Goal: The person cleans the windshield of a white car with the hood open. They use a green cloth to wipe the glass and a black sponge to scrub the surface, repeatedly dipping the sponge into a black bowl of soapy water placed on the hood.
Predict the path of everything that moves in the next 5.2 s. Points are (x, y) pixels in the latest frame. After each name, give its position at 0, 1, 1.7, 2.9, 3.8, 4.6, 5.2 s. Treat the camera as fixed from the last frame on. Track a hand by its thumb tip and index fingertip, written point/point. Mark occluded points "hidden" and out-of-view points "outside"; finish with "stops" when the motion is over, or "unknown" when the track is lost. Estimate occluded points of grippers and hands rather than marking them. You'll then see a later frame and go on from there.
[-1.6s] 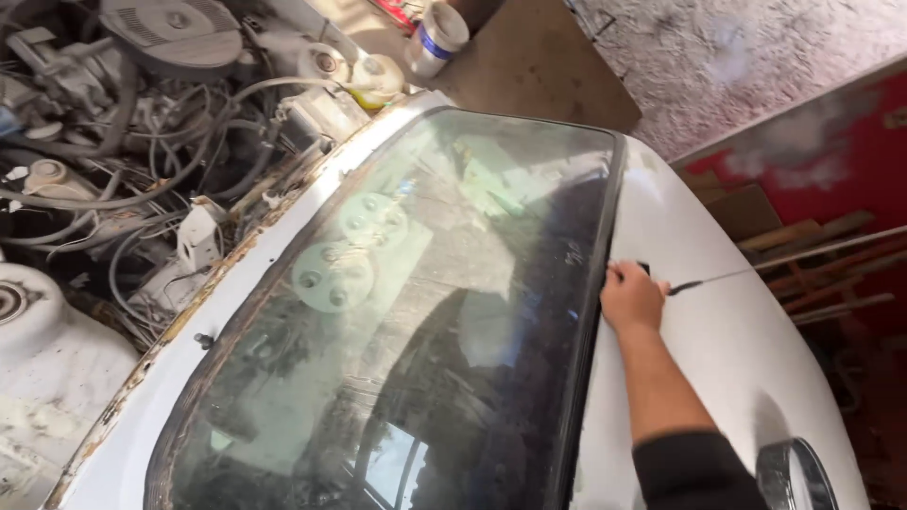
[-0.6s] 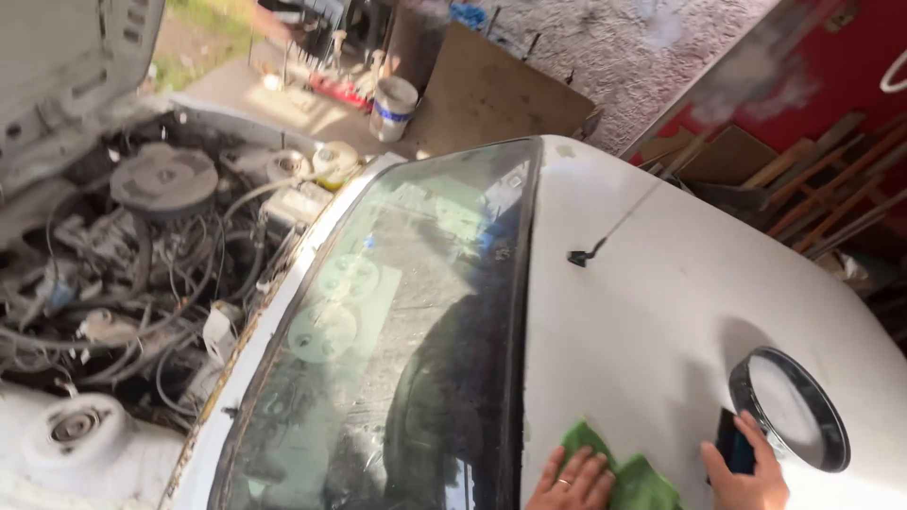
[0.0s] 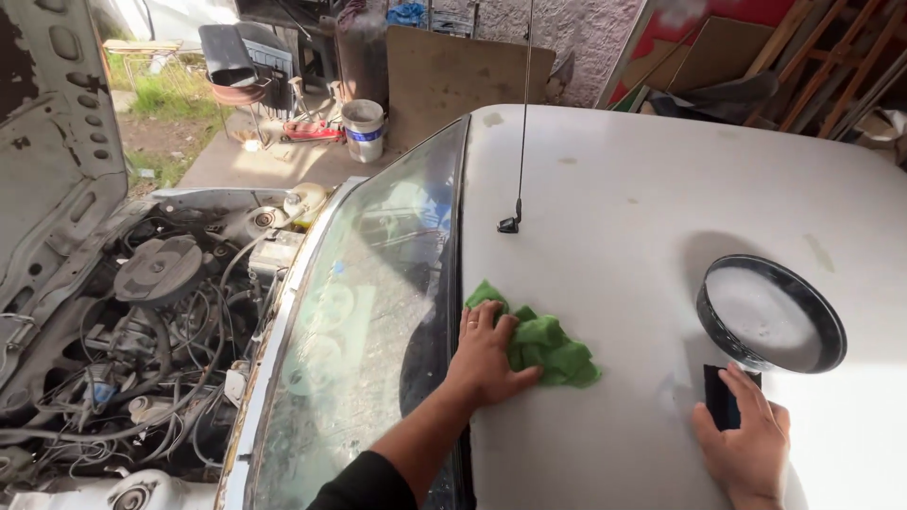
green cloth: (533, 340) (526, 272) (509, 242) (528, 380) (513, 287) (508, 281) (520, 489)
left hand: (538, 366)/(513, 309) (531, 275)/(472, 230) (517, 213)/(475, 196) (535, 397)/(479, 325) (507, 265)/(462, 233) (498, 258)/(464, 225) (539, 447)/(498, 382)

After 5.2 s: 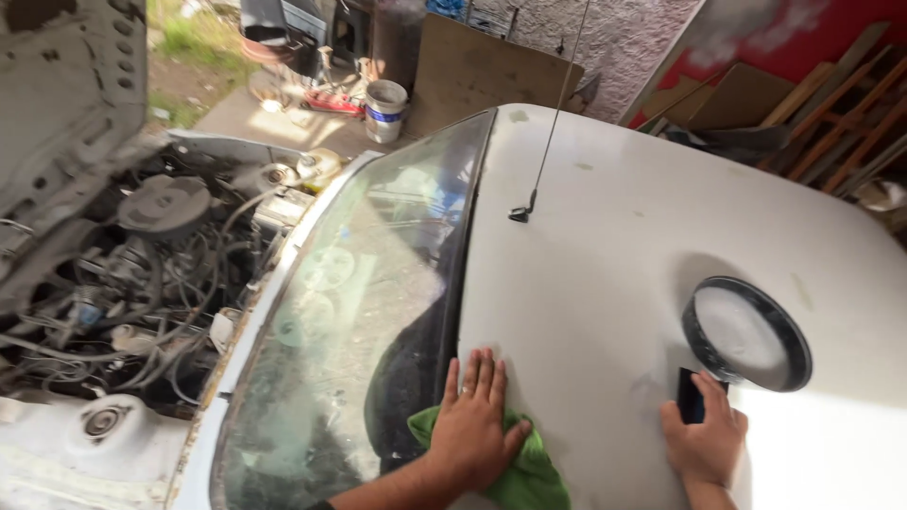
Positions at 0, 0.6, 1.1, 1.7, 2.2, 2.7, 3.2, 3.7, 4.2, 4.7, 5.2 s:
green cloth: (505, 462) (501, 329) (493, 218) (512, 374) (567, 423) stops
left hand: (530, 424)/(499, 359) (531, 348)/(499, 296) (509, 223)/(496, 184) (517, 407)/(546, 367) (499, 290)/(466, 253) (509, 230)/(476, 199) (506, 281)/(469, 241) (495, 367)/(457, 310) (486, 447)/(453, 374) (505, 315)/(469, 276) (499, 375)/(460, 324)

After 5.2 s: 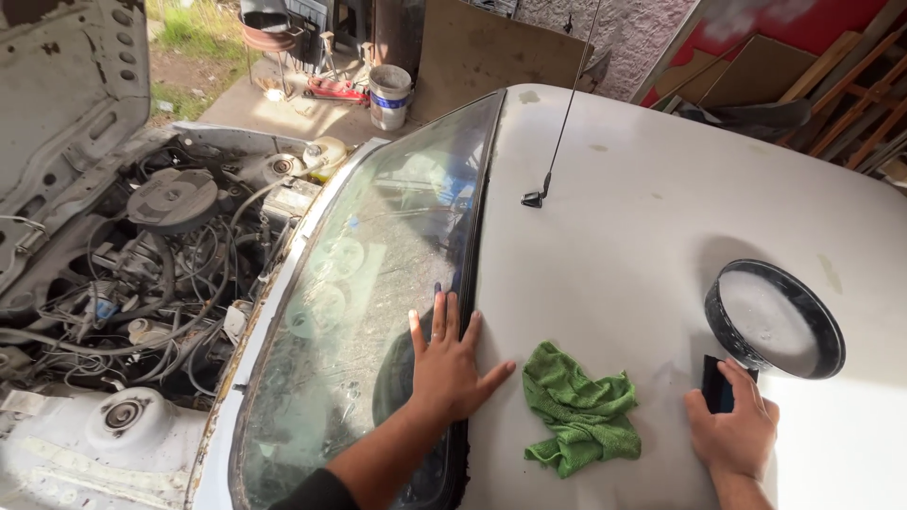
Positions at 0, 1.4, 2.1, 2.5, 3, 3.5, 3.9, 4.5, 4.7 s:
green cloth: (580, 411) (576, 390) (576, 390) (575, 393) (568, 393) (715, 401) (593, 310) (536, 380) (535, 379)
black and blue sponge block: (723, 385) (750, 310) (779, 301) (747, 315) (822, 348) (826, 337) (887, 325) (871, 303) (852, 301)
left hand: (511, 362)/(471, 310) (611, 444)/(623, 389) (613, 446)/(625, 390) (611, 446)/(622, 391) (614, 480)/(617, 427) (778, 479)/(781, 433) (654, 363)/(656, 325) (557, 440)/(567, 391) (562, 444)/(575, 397)
right hand: (694, 394)/(721, 365) (735, 332)/(744, 315) (770, 322)/(809, 281) (732, 341)/(733, 306) (790, 366)/(878, 334) (795, 348)/(882, 326) (847, 341)/outside (796, 310)/(885, 288) (805, 314)/outside

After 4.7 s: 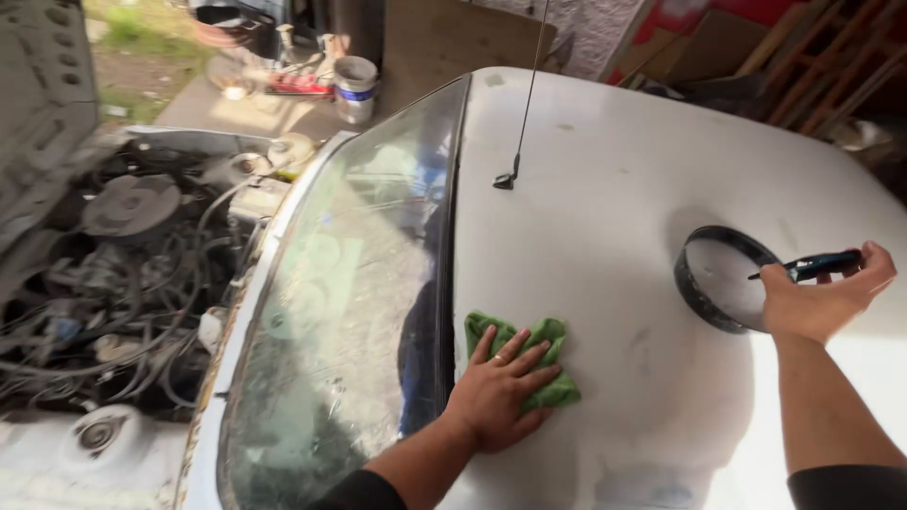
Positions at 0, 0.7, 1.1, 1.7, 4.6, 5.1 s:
green cloth: (520, 358) (523, 357) (533, 358) (539, 352) hidden hidden
black and blue sponge block: (818, 265) (603, 238) (513, 243) (472, 219) (493, 175) (487, 169)
left hand: (548, 418)/(559, 372) (541, 419)/(550, 377) (546, 420)/(557, 377) (569, 414)/(578, 401) unknown
right hand: (775, 280)/(868, 261) (602, 226)/(627, 203) (503, 247)/(514, 225) (466, 228)/(468, 220) (474, 175)/(477, 172) (476, 190)/(480, 189)

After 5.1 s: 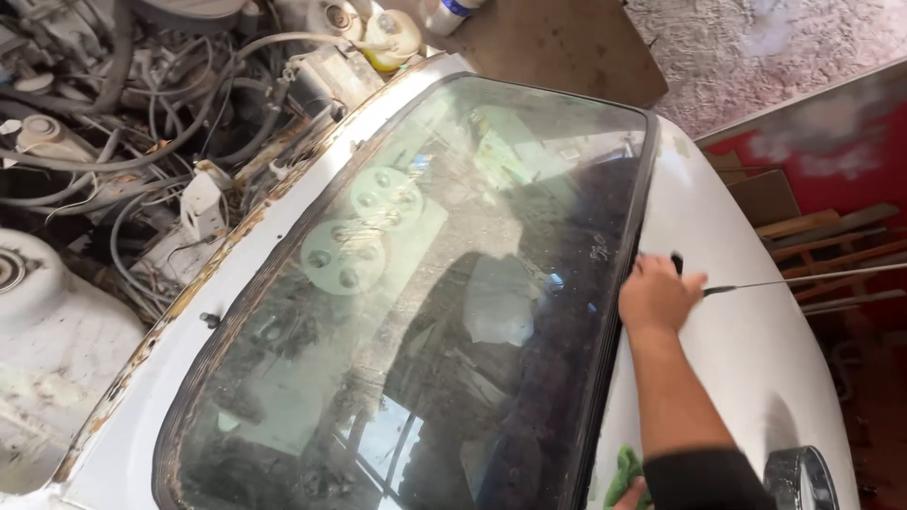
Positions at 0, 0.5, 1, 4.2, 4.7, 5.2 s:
black and blue sponge block: (663, 268) (650, 327) (652, 300) (658, 296) (648, 340) (648, 381)
right hand: (635, 281)/(634, 277) (630, 315)/(632, 307) (629, 315)/(628, 306) (629, 304)/(632, 302) (631, 320)/(637, 312) (633, 385)/(637, 375)

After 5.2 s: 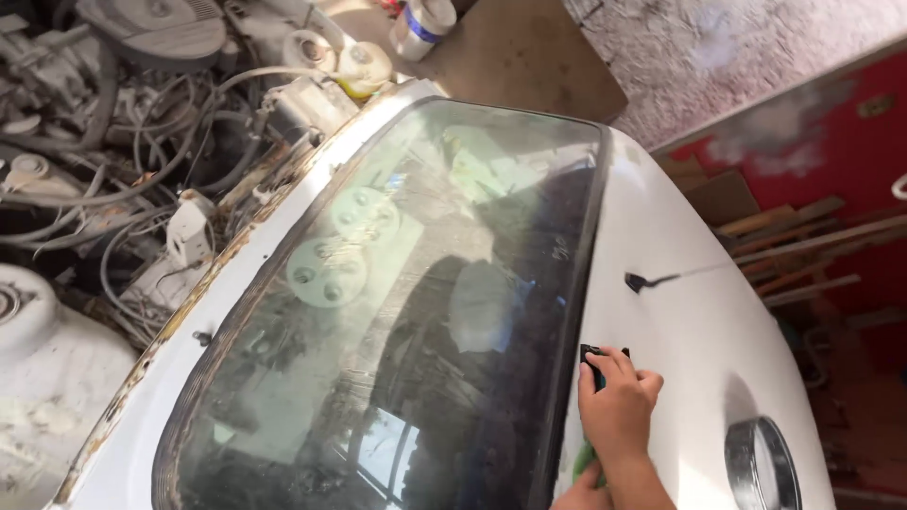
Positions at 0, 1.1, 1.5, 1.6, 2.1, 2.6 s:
green cloth: (585, 462) (619, 383) (616, 378) (620, 382) (605, 353) (601, 293)
black and blue sponge block: (601, 366) (705, 496) stops
left hand: outside/(626, 496) (655, 432)/(632, 350) (654, 400)/(624, 331) (652, 403)/(625, 332) (642, 357)/(602, 288) (630, 306)/(603, 238)
right hand: (588, 371)/(592, 362) (690, 504)/(703, 483) stops

